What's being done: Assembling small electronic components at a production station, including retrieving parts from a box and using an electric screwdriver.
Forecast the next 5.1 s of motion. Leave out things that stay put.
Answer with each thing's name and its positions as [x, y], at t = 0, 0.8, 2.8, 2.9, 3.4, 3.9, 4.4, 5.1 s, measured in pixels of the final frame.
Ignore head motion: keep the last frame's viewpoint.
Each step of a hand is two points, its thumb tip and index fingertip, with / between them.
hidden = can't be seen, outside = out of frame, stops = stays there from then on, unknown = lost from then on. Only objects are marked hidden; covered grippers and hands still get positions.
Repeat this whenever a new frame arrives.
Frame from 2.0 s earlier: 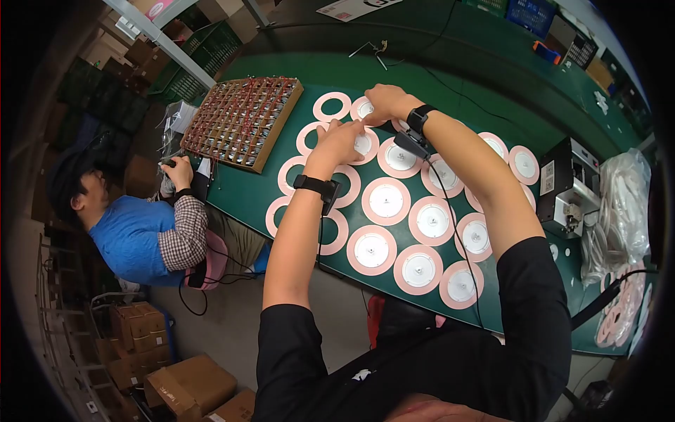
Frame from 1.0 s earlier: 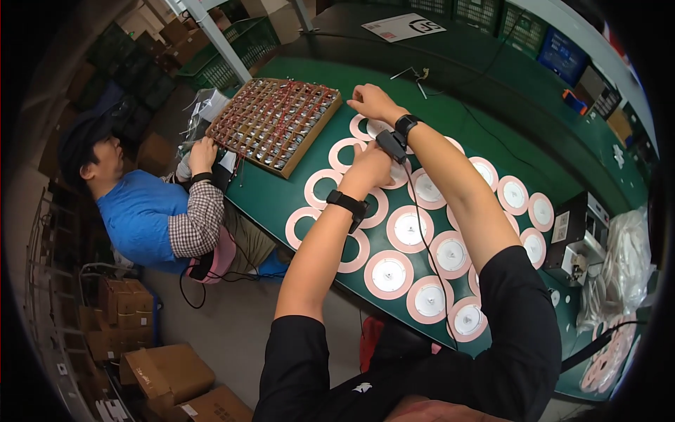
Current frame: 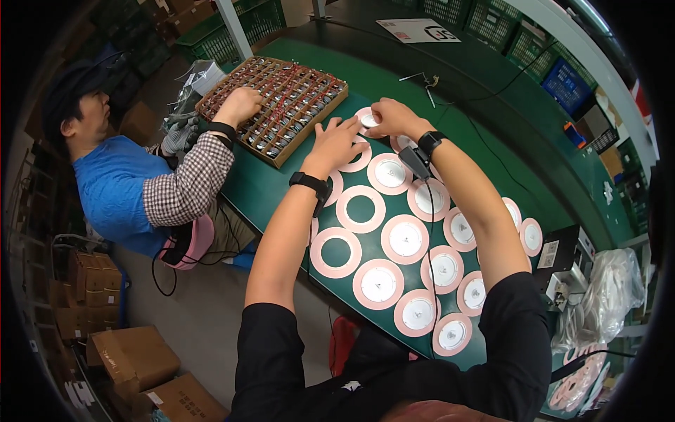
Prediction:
left hand: [367, 146]/[363, 128] [367, 143]/[362, 134] [392, 267]/[395, 244] [410, 285]/[417, 250] [346, 234]/[343, 220] [351, 253]/[336, 225] [347, 263]/[337, 229] [351, 261]/[342, 231]
right hand: [375, 130]/[385, 119] [371, 132]/[377, 117] [639, 278]/[645, 255] [606, 304]/[629, 273] [361, 237]/[356, 190] [374, 219]/[368, 180] [367, 215]/[363, 184] [377, 217]/[358, 193]

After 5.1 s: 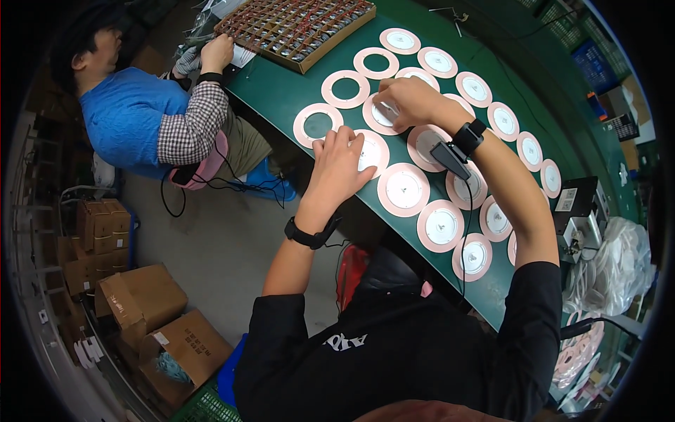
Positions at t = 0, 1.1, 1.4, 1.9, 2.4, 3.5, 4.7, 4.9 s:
left hand: [371, 169]/[363, 137] [345, 85]/[341, 70] [339, 90]/[331, 75] [352, 107]/[341, 79] [351, 108]/[341, 79] [355, 105]/[336, 81] stops
right hand: [398, 128]/[380, 104] [360, 50]/[363, 55] [369, 47]/[366, 44] [375, 77]/[373, 59] [370, 73]/[376, 54] [361, 71]/[380, 55] [376, 68]/[382, 56] [374, 68]/[382, 56]

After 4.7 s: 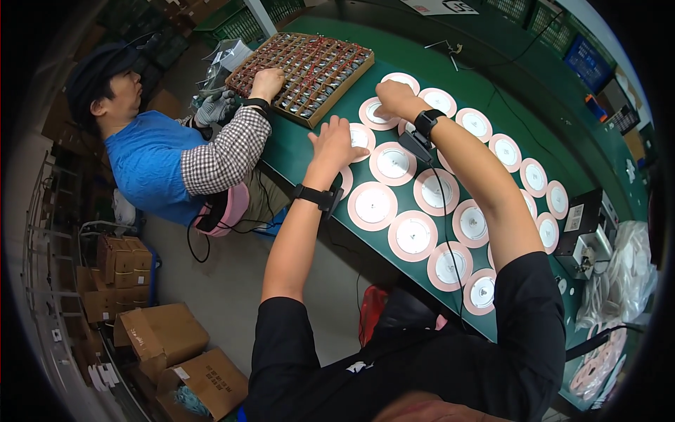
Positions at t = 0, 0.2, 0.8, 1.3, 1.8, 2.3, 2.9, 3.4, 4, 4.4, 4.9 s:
white plastic disc: hidden hidden hidden hidden hidden hidden hidden [485, 294] [486, 298] [497, 304] [525, 306]
left hand: [365, 155]/[346, 131] [366, 154]/[345, 131] [371, 150]/[347, 130] [354, 159]/[358, 133] [336, 150]/[338, 126] [343, 184]/[338, 168] [386, 239]/[387, 231] [493, 312]/[510, 277] [487, 312]/[510, 279] [493, 316]/[520, 283] [508, 326]/[541, 292]
right hand: [382, 114]/[386, 101] [380, 115]/[386, 101] [379, 113]/[381, 103] [375, 115]/[379, 102] [483, 173]/[488, 162] [638, 246]/[640, 245] unknown

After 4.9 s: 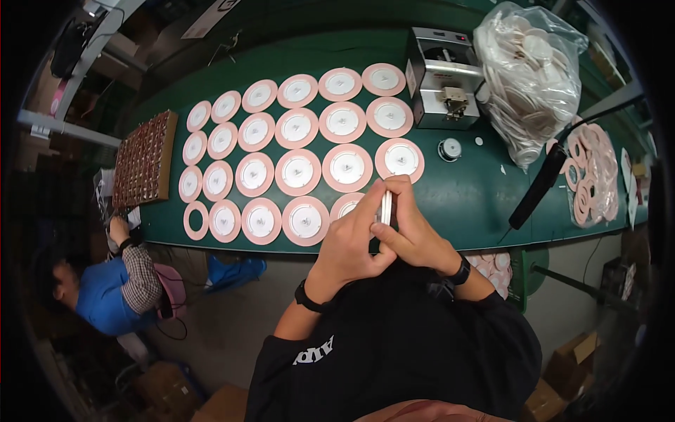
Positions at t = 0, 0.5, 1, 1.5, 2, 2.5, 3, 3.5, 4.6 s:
white plastic disc: [384, 208] [388, 218] [362, 218] [176, 222] [197, 219] [200, 214] stops
white plastic disc: [389, 208] [396, 214] [410, 196] hidden hidden hidden hidden hidden hidden
left hand: [388, 237]/[385, 183] [389, 241]/[390, 189] [352, 207]/[350, 186] [179, 224]/[164, 211] [202, 219]/[187, 212] [208, 216]/[191, 208] [206, 213]/[191, 208] [207, 215]/[190, 207] [211, 226]/[200, 205]
right hand: [373, 228]/[380, 186] [383, 226]/[384, 191] [401, 212]/[398, 174] [550, 46]/[556, 29] [589, 147]/[595, 131] [578, 158]/[582, 150] [567, 168]/[570, 161] [557, 168]/[566, 162] [537, 184]/[549, 162]

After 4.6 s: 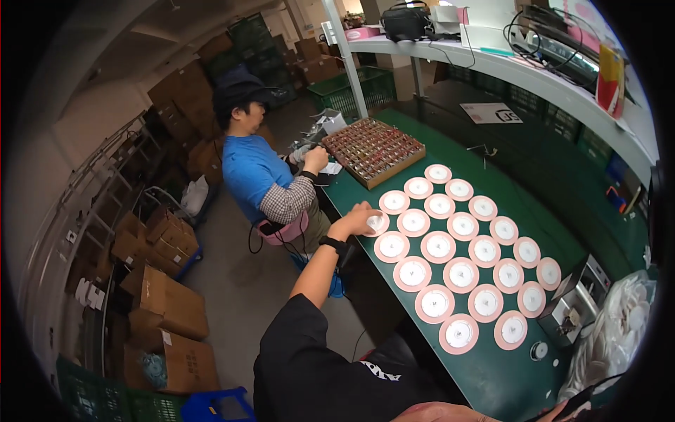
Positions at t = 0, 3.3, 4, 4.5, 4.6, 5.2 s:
left hand: [371, 233]/[381, 215] [367, 226]/[366, 211] [365, 225]/[365, 212] [367, 226]/[366, 211] [371, 226]/[369, 211] [377, 224]/[373, 209]

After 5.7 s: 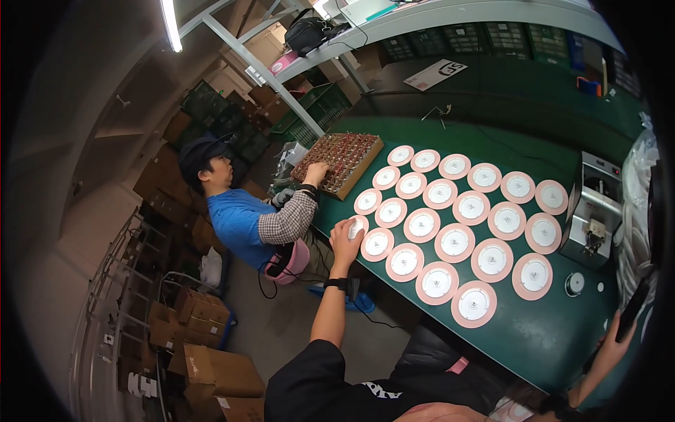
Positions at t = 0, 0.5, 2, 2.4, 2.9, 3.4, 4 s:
left hand: [363, 232]/[354, 220] [365, 232]/[355, 220] [363, 235]/[354, 222] [363, 232]/[354, 220] [364, 233]/[355, 222] [363, 233]/[353, 222] [478, 342]/[490, 319]

